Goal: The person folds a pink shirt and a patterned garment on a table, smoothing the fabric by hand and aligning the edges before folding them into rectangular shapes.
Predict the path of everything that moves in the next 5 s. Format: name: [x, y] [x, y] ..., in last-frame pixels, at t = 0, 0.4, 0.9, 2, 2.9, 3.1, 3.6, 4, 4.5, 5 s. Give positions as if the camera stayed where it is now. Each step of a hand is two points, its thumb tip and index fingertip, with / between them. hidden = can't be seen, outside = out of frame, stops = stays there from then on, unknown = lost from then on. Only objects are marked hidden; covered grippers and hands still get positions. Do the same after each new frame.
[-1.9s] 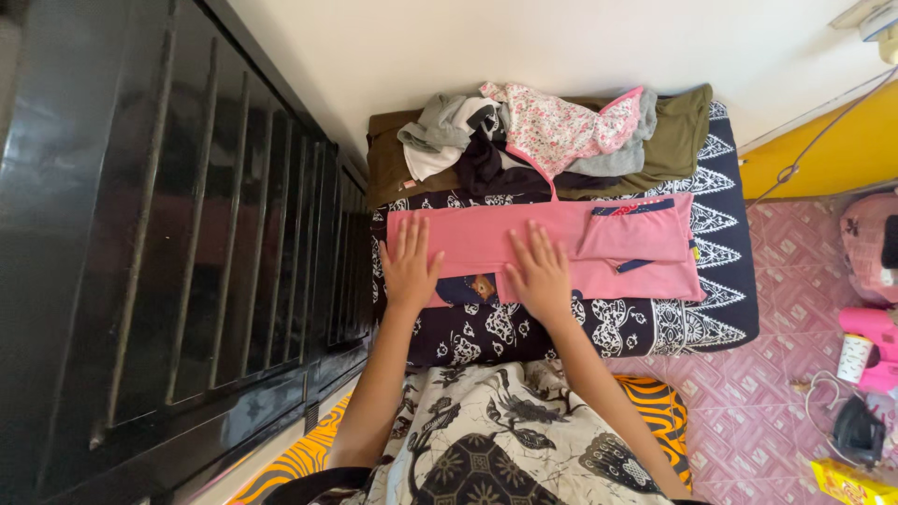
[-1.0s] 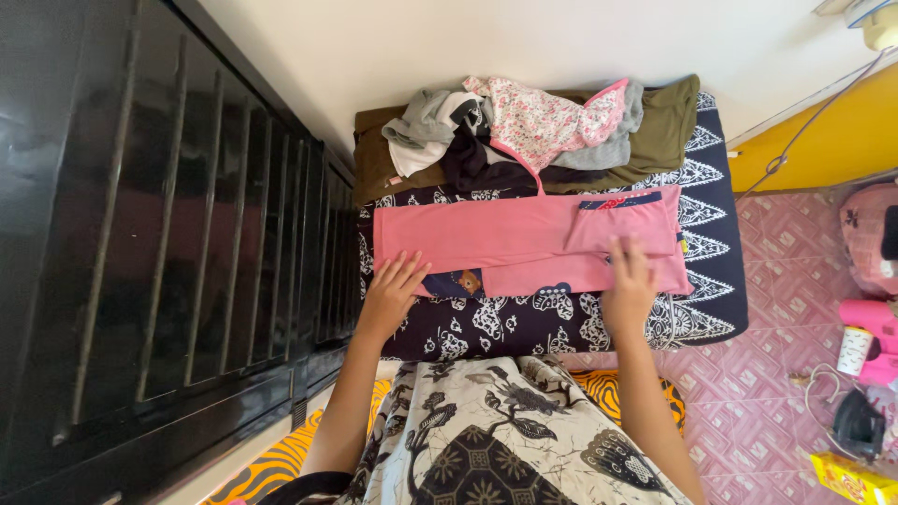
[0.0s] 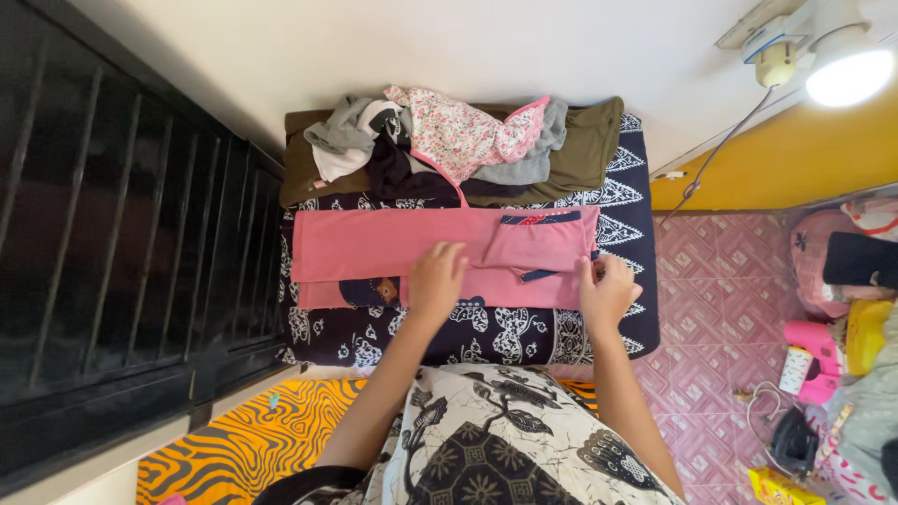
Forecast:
left hand: [461, 260]/[458, 244] [489, 255]/[480, 258] [516, 263]/[513, 246] [468, 258]/[462, 224] [403, 263]/[398, 230] [349, 243]/[340, 210] [375, 252]/[366, 219] [326, 246]/[312, 214] [362, 252]/[350, 218] [361, 247]/[345, 218]
right hand: [580, 260]/[594, 262] [584, 267]/[591, 273] [581, 264]/[595, 249] [475, 265]/[474, 231] [410, 262]/[406, 228] [419, 259]/[420, 225] [389, 263]/[388, 229] [440, 256]/[448, 223] [395, 264]/[398, 226] [510, 248]/[517, 221]

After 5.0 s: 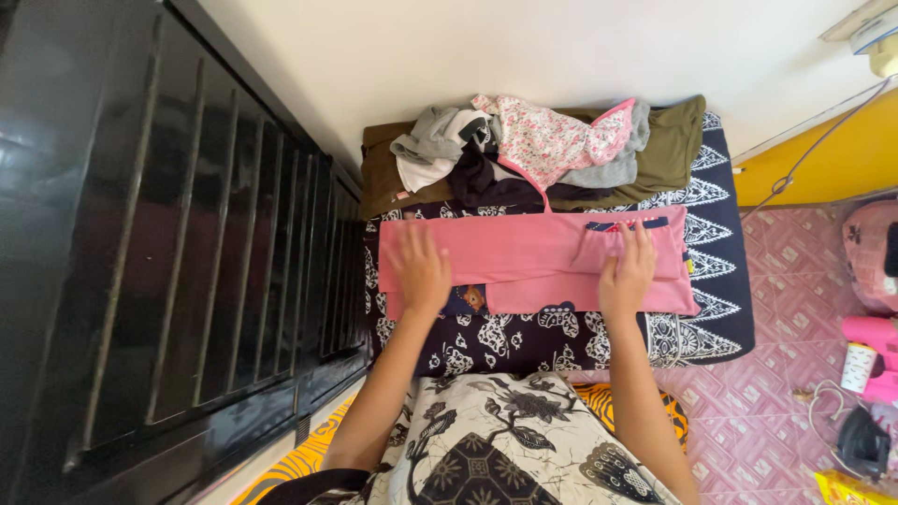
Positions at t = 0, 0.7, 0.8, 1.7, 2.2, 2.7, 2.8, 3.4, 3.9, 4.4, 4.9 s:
left hand: [450, 251]/[435, 223] [587, 271]/[592, 232] [590, 270]/[591, 232] [590, 264]/[590, 229] [510, 253]/[491, 223] [513, 257]/[501, 232] [527, 260]/[519, 230] [388, 237]/[361, 223] [404, 258]/[380, 257] [395, 245]/[402, 236] [455, 257]/[445, 232]
right hand: [606, 255]/[613, 227] [657, 263]/[677, 234] [660, 254]/[688, 227] [644, 253]/[658, 221] [609, 270]/[614, 236] [570, 262]/[579, 230] [545, 261]/[552, 227] [543, 251]/[544, 216] [468, 313]/[463, 264] [478, 289]/[464, 257] [503, 290]/[491, 257]

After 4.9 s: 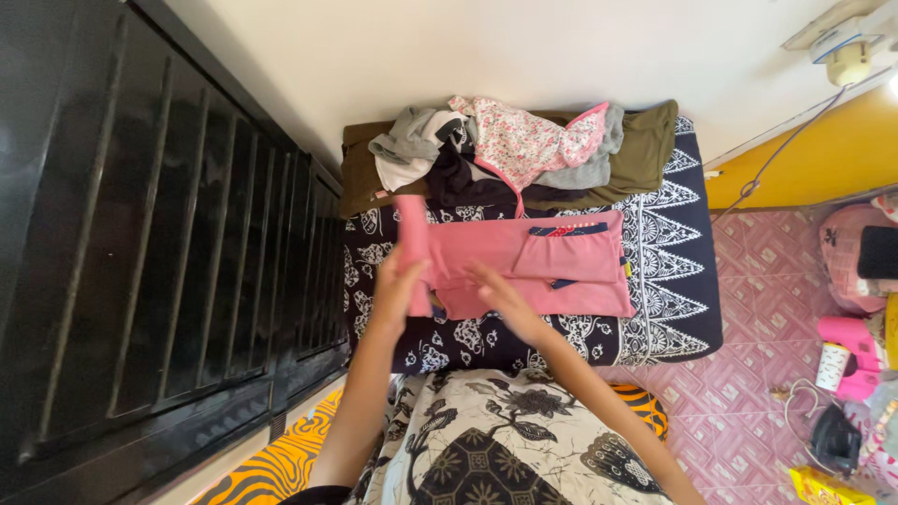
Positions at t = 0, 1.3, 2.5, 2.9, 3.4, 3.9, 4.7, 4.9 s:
pink shirt: [508, 264] [538, 271] [538, 271] [538, 271] [538, 271] [544, 266] [482, 287] [476, 292]
left hand: [429, 266]/[419, 240] [525, 284]/[518, 250] [489, 256]/[482, 225] [511, 265]/[498, 234] [491, 284]/[467, 251] [491, 263]/[473, 260] [416, 290]/[390, 264] [452, 288]/[445, 266]
right hand: [476, 299]/[465, 265] [575, 277]/[596, 251] [566, 253]/[576, 222] [554, 261]/[565, 229] [586, 277]/[605, 249] [605, 274]/[621, 273] [545, 287]/[562, 266] [503, 289]/[511, 257]

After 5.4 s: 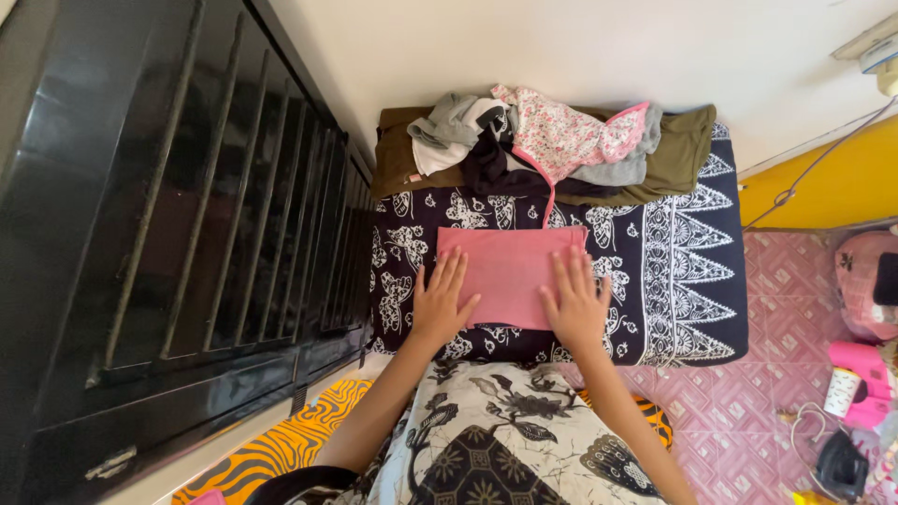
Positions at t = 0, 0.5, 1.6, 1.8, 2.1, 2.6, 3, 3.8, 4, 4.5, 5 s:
left hand: [479, 294]/[462, 252] [494, 269]/[494, 239] [470, 263]/[467, 232] [457, 252]/[454, 222] [502, 267]/[496, 238] [459, 260]/[447, 230] [503, 305]/[504, 269] [487, 275]/[485, 245] [494, 277]/[494, 246] [470, 264]/[455, 230] [447, 264]/[437, 231]
right hand: [544, 284]/[558, 251] [500, 268]/[507, 235] [521, 265]/[533, 230] [559, 257]/[570, 228] [511, 265]/[517, 235] [555, 263]/[568, 234] [509, 285]/[518, 254] [516, 273]/[526, 242] [510, 273]/[510, 240] [545, 263]/[555, 231] [550, 266]/[560, 236]

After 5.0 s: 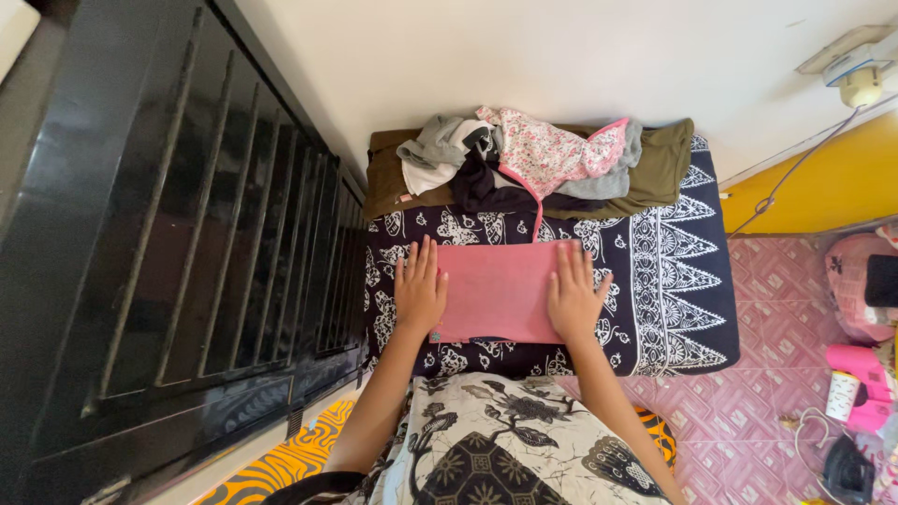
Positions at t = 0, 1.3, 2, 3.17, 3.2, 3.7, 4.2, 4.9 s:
pink shirt: [501, 293] [501, 293] [501, 293] [501, 293] [501, 293] [503, 295] [515, 285] [473, 282]
left hand: [447, 274]/[436, 242] [488, 294]/[485, 262] [483, 278]/[483, 249] [470, 314]/[451, 274] [465, 314]/[445, 274] [454, 299]/[449, 297] [454, 291]/[488, 311] [447, 268]/[455, 259]
right hand: [549, 273]/[558, 243] [497, 289]/[504, 255] [526, 273]/[537, 243] [515, 310]/[522, 275] [521, 309]/[530, 274] [483, 331]/[494, 288] [524, 291]/[520, 277] [513, 348]/[492, 334]

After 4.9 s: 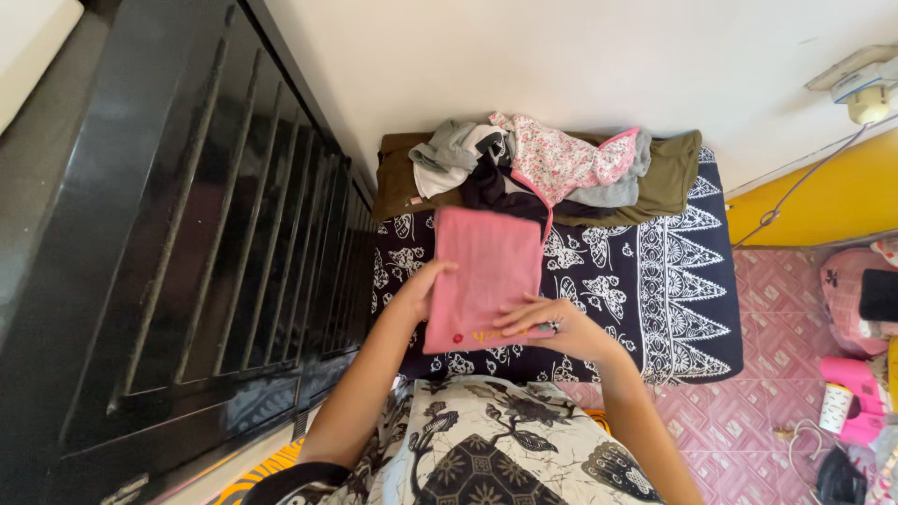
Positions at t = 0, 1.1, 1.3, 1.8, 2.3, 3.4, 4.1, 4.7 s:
pink shirt: [485, 281] [474, 267] [477, 261] stops
left hand: [455, 268]/[463, 260] [455, 314]/[445, 303] [449, 277]/[443, 284] [435, 247]/[432, 246] [435, 248]/[427, 250] [453, 253]/[444, 221] [470, 261]/[464, 229] [470, 258]/[460, 226]
right hand: [524, 346]/[503, 332] [516, 270]/[513, 266] [518, 249]/[518, 248] [518, 233]/[522, 237] [520, 238]/[527, 234] [508, 244]/[511, 214] [481, 258]/[480, 226] [500, 250]/[503, 222]

